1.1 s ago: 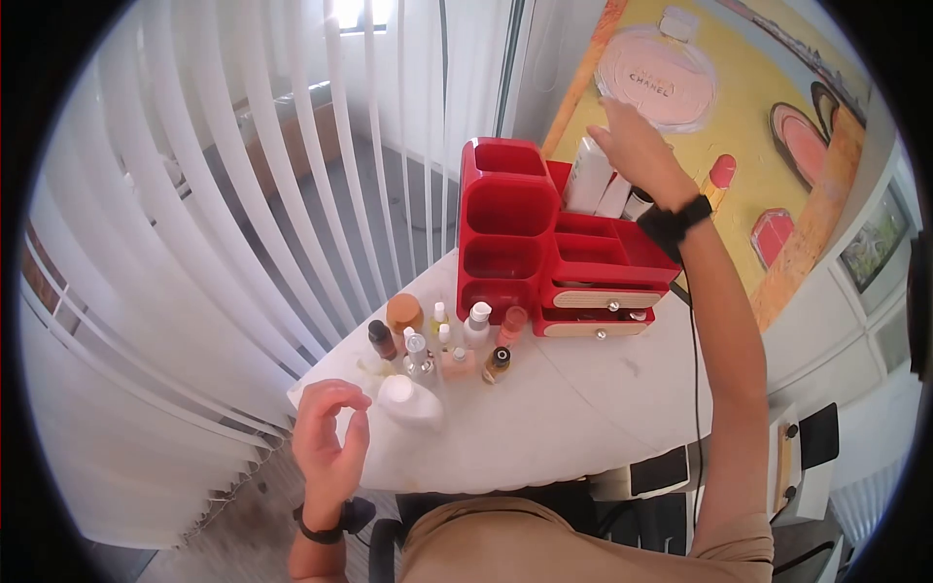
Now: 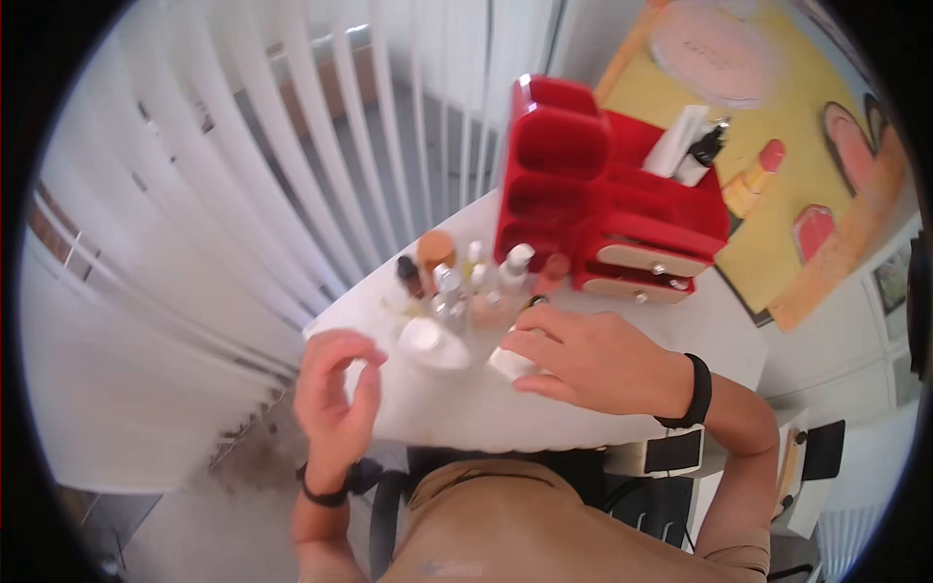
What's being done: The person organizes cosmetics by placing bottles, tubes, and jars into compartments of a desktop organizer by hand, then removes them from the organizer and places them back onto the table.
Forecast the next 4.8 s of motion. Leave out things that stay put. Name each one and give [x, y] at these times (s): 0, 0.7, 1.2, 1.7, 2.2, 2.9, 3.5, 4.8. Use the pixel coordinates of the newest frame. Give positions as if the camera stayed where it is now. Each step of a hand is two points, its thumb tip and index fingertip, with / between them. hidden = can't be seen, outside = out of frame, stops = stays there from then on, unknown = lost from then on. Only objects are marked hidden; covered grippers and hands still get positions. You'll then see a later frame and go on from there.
large white tube with lines of text: [675, 143] [682, 137] [605, 317] [577, 343] stops
dark pump bottle with white label: [700, 157] [700, 157] [700, 157] [700, 157] [711, 146] [610, 315] stops
small white tube with yellow mark: hidden hidden [687, 137] [687, 137] [687, 137] [687, 137] [723, 179] [663, 324]
black spray bottle with gold top: [716, 137] [716, 137] [716, 137] [716, 137] [716, 137] [716, 137] [716, 137] [745, 171]
right hand: [530, 376]/[524, 347] [711, 111]/[716, 111] [642, 297]/[640, 286] [716, 135]/[719, 115] [749, 125]/[751, 125] [679, 152]/[675, 141] [746, 165]/[742, 160] [759, 153]/[770, 149]

